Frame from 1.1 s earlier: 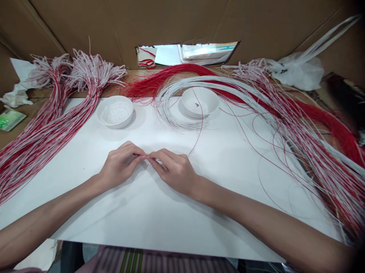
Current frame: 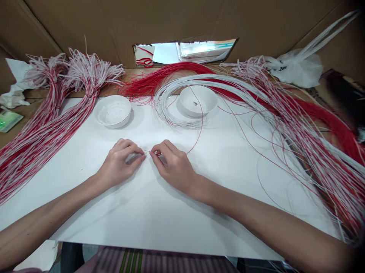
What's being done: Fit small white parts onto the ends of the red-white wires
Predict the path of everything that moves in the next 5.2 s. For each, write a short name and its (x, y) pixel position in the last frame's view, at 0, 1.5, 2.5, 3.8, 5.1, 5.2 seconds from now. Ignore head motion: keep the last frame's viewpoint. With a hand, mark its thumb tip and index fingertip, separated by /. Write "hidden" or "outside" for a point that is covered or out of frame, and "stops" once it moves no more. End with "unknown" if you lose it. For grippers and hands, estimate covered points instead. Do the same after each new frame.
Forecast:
right hand: (155, 153)/(153, 155) (153, 157)/(152, 161) (153, 159)/(151, 162) stops

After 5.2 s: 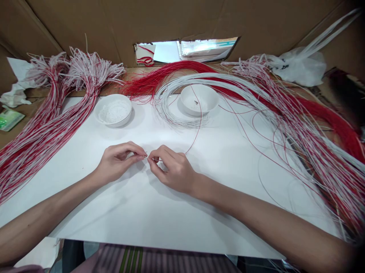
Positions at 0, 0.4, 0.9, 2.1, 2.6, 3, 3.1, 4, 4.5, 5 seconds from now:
left hand: (143, 157)/(144, 157) (145, 157)/(145, 156) (142, 154)/(145, 154) (144, 151)/(149, 148) (144, 150)/(143, 149) (143, 151)/(142, 148) (143, 152)/(143, 149) (145, 154)/(144, 152) stops
right hand: (152, 159)/(151, 162) (152, 158)/(150, 160) (153, 156)/(152, 158) (155, 151)/(153, 154) (155, 153)/(153, 157) (155, 155)/(153, 159) (154, 154)/(153, 159) (153, 156)/(152, 159) (153, 154)/(150, 159) (159, 155)/(152, 155)

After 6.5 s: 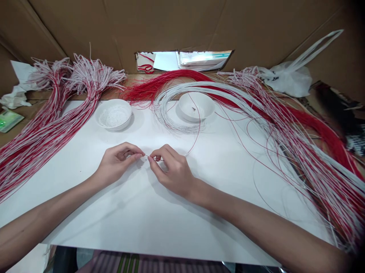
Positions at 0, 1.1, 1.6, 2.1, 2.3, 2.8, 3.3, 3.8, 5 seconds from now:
right hand: (153, 158)/(152, 161) (153, 160)/(151, 164) (152, 160)/(151, 164) (152, 162)/(151, 165) (151, 162)/(150, 165) (150, 162)/(150, 165) (149, 161)/(148, 161) (161, 159)/(151, 156) (154, 157)/(153, 162)

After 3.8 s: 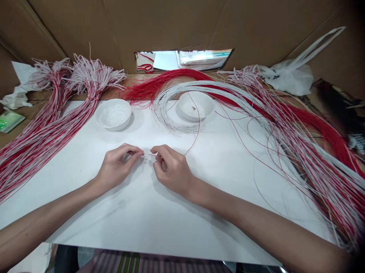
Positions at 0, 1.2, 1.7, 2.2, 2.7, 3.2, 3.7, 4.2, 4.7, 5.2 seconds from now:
right hand: (161, 158)/(151, 156) (154, 156)/(153, 161) (153, 159)/(152, 164) (153, 159)/(151, 164) (153, 160)/(151, 165) (152, 161)/(151, 164) (152, 160)/(150, 164) (152, 160)/(150, 164) (150, 161)/(148, 163) (148, 163)/(147, 163)

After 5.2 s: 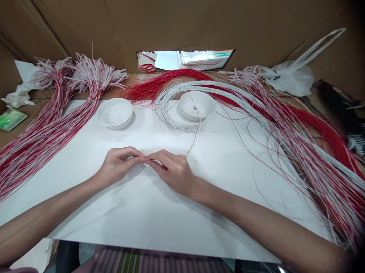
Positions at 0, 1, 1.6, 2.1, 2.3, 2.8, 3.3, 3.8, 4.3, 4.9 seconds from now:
thin red-white wire: (194, 140) (189, 138) (188, 139) (188, 139) (184, 136) (185, 124) (181, 127) stops
left hand: (145, 158)/(144, 159) (136, 144)/(134, 145) (142, 157)/(145, 151) (139, 155)/(145, 152) (138, 152)/(141, 148) (136, 146)/(137, 144) (138, 148)/(141, 144) (137, 153)/(139, 153) (140, 151)/(143, 146) (137, 153)/(139, 153)
right hand: (149, 161)/(148, 161) (157, 154)/(153, 153) (154, 156)/(148, 155) (153, 156)/(146, 155) (158, 154)/(152, 148) (166, 142)/(165, 144) (161, 143)/(160, 147) stops

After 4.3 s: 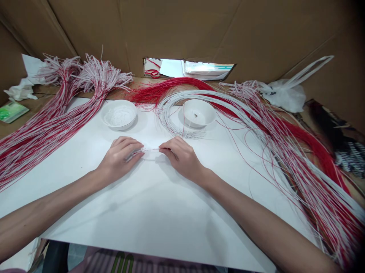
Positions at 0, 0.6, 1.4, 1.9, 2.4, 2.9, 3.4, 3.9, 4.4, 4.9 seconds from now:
thin red-white wire: (182, 134) (183, 134) (180, 136) (177, 138) (176, 139) (177, 139) (177, 140) (176, 141) (179, 139) (180, 140)
left hand: (140, 153)/(144, 148) (138, 155)/(140, 155) (139, 156)/(140, 157) (143, 158)/(147, 155) (144, 158)/(149, 155) (144, 159)/(148, 157) (142, 160)/(147, 159) (146, 161)/(153, 160) (137, 155)/(142, 155) (141, 152)/(146, 151)
right hand: (163, 149)/(159, 152) (163, 148)/(161, 151) (161, 151)/(158, 154) (156, 155)/(153, 158) (156, 156)/(153, 159) (156, 157)/(152, 160) (155, 160)/(154, 162) (152, 163)/(157, 166) (161, 157)/(152, 155) (161, 157)/(154, 158)

